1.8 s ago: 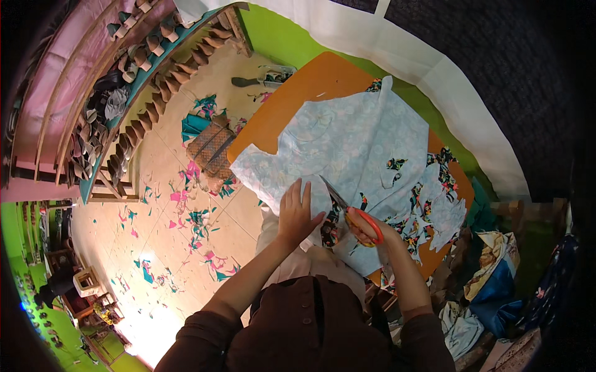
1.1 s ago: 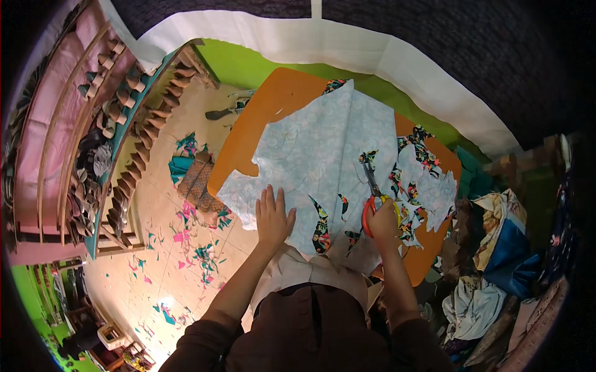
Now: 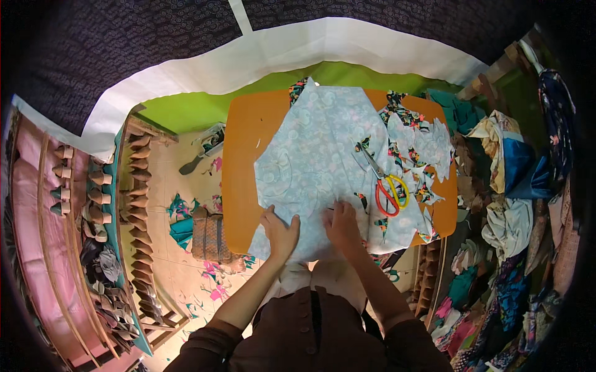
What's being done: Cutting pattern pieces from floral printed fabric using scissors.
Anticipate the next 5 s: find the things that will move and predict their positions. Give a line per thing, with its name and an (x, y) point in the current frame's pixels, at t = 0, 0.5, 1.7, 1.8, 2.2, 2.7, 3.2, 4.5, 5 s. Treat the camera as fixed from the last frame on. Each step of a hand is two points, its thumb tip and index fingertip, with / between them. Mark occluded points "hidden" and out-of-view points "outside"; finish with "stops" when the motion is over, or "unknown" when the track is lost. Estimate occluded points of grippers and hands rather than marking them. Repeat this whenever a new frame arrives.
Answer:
scissors with red and yellow handles: (383, 179) (383, 179) (383, 179) (383, 179) (383, 179) (383, 179) (383, 178) (395, 237) (383, 242)
large floral fabric with pale blue reverse: (317, 158) (328, 159) (334, 143) (331, 145) (330, 148) (336, 156) stops
left hand: (295, 217)/(271, 205) (296, 187)/(292, 184) (324, 215)/(327, 202) (323, 221)/(325, 209) (319, 227)/(313, 214) (350, 230)/(347, 215) (349, 228)/(349, 217) (343, 227)/(343, 221) (345, 226)/(342, 220)
right hand: (325, 216)/(336, 206) (327, 207)/(321, 206) (339, 169)/(317, 166) (334, 180)/(317, 177) (338, 202)/(334, 202) (352, 224)/(346, 225) (384, 202)/(389, 179) (387, 247)/(377, 231) (380, 239)/(377, 249)

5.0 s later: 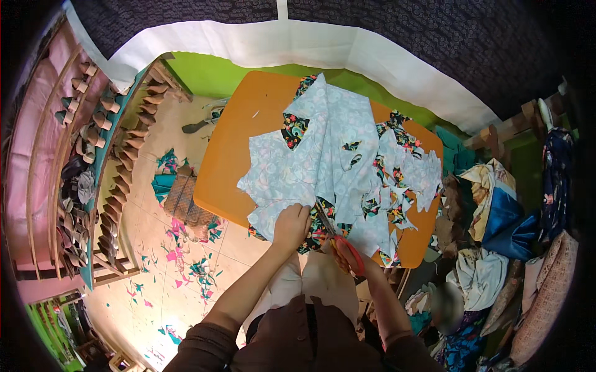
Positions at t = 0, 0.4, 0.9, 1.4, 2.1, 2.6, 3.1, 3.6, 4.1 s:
scissors with red and yellow handles: (338, 240) (331, 218) (337, 216) (336, 213) (333, 212) (330, 210) stops
left hand: (309, 216)/(308, 209) (307, 219)/(307, 207) (308, 218)/(306, 205) (308, 214)/(307, 209) (308, 222)/(306, 213) (302, 222)/(300, 210) (304, 225)/(302, 216) (305, 229)/(303, 221) (307, 233)/(304, 226)
right hand: (338, 241)/(334, 253) (332, 223)/(324, 225) (343, 213)/(331, 223) (339, 207)/(332, 226) (335, 201)/(327, 221) (328, 195)/(325, 219) (335, 198)/(325, 223) (331, 197)/(325, 223) (325, 197)/(322, 222)

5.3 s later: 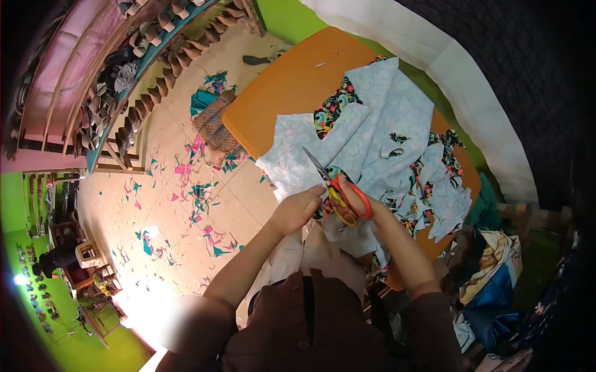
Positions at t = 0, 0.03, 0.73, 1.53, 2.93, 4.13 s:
scissors with red and yellow handles: (335, 188) (336, 188) (328, 195) (306, 195) (299, 179) (308, 165)
large floral fabric with pale blue reverse: (368, 132) (368, 132) (385, 121) (371, 112) (362, 103) (358, 103)
left hand: (314, 201)/(318, 191) (314, 201)/(318, 191) (302, 166)/(305, 159) (314, 166)/(316, 152) (303, 146)/(301, 146) (297, 149)/(295, 147)
right hand: (341, 173)/(339, 201) (340, 173)/(339, 201) (338, 188)/(317, 194) (311, 195)/(295, 208) (308, 175)/(290, 180) (319, 161)/(298, 161)

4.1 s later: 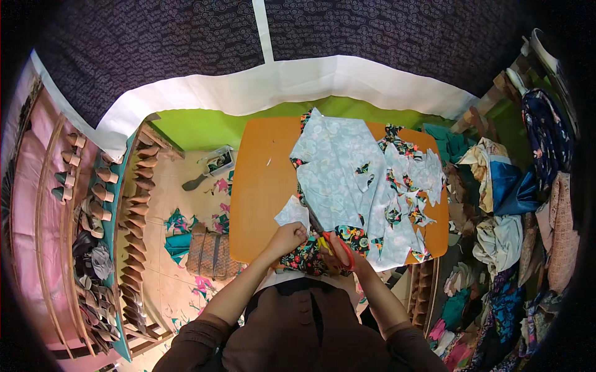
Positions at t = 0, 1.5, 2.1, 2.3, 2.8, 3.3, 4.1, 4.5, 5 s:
scissors with red and yellow handles: (326, 240) (368, 170) (366, 184) (367, 179) (403, 158) (450, 163) (425, 189) (411, 191) (418, 199)
large floral fabric with pale blue reverse: (337, 179) (351, 154) stops
cut piece of pale blue floral fabric: (292, 216) (330, 201) (331, 179) (332, 185) (363, 144) (410, 181) (391, 195) (383, 187) (373, 202)
left hand: (305, 235)/(303, 235) (309, 172)/(303, 163) (307, 180)/(324, 191) (310, 167)/(328, 171) (351, 141)/(358, 145) (402, 167)/(406, 171) (376, 191)/(386, 185) (374, 183)/(386, 176) (351, 208)/(354, 198)
right hand: (332, 232)/(316, 243) (356, 181)/(352, 165) (364, 164)/(359, 158) (358, 169)/(353, 165) (390, 152)/(393, 144) (433, 169)/(438, 151) (416, 177)/(412, 178) (401, 180)/(396, 181) (411, 192)/(409, 197)

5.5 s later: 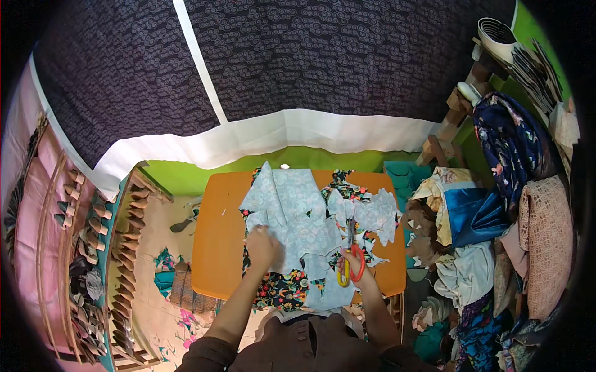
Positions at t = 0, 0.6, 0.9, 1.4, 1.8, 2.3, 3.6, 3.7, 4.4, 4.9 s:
scissors with red and yellow handles: (351, 255) (339, 282) (331, 283) (333, 278) (338, 278) (333, 276) (343, 282) (344, 283) (347, 286) (342, 284)
left hand: (276, 237)/(266, 229) (301, 260)/(300, 256) (304, 269)/(303, 265) (302, 259)/(309, 263) (302, 253)/(306, 256) (308, 255)/(308, 255) (319, 260)/(318, 262) (318, 262)/(317, 265) (312, 264)/(310, 262) (318, 265)/(316, 257)
right hand: (342, 252)/(343, 254) (339, 280)/(334, 288) (330, 282)/(324, 286) (333, 274)/(326, 280) (337, 275)/(332, 282) (336, 273)/(323, 277) (356, 278)/(333, 286) (354, 277)/(333, 286) (358, 289)/(334, 285) (361, 287)/(329, 286)

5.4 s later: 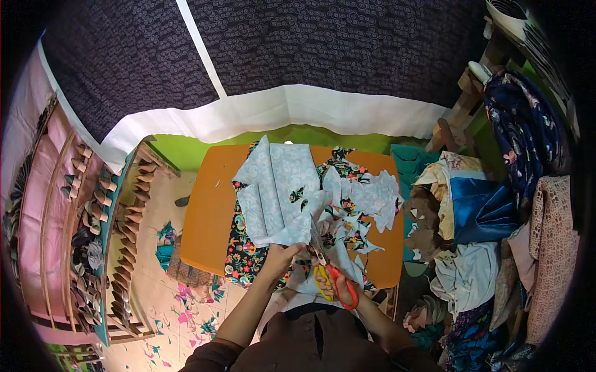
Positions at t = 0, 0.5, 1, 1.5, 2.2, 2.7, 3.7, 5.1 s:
scissors with red and yellow handles: (327, 268) (329, 270) (329, 272) (327, 273) (328, 281) (330, 279) (315, 235) (285, 225)
cut piece of pale blue floral fabric: (298, 228) (293, 230) (305, 227) (308, 239) (309, 237) (291, 211) (272, 220) (240, 229)
left hand: (301, 244)/(302, 233) (294, 239)/(295, 231) (283, 226)/(286, 214) (281, 227)/(302, 243) (302, 237)/(305, 243) (278, 216)/(288, 213) (237, 204)/(255, 196) (224, 245)/(248, 223)
right hand: (343, 274)/(314, 269) (342, 283)/(319, 270) (336, 286)/(321, 274) (332, 280)/(319, 277) (330, 291)/(321, 283) (333, 290)/(321, 284) (298, 234)/(306, 228) (265, 231)/(276, 220)

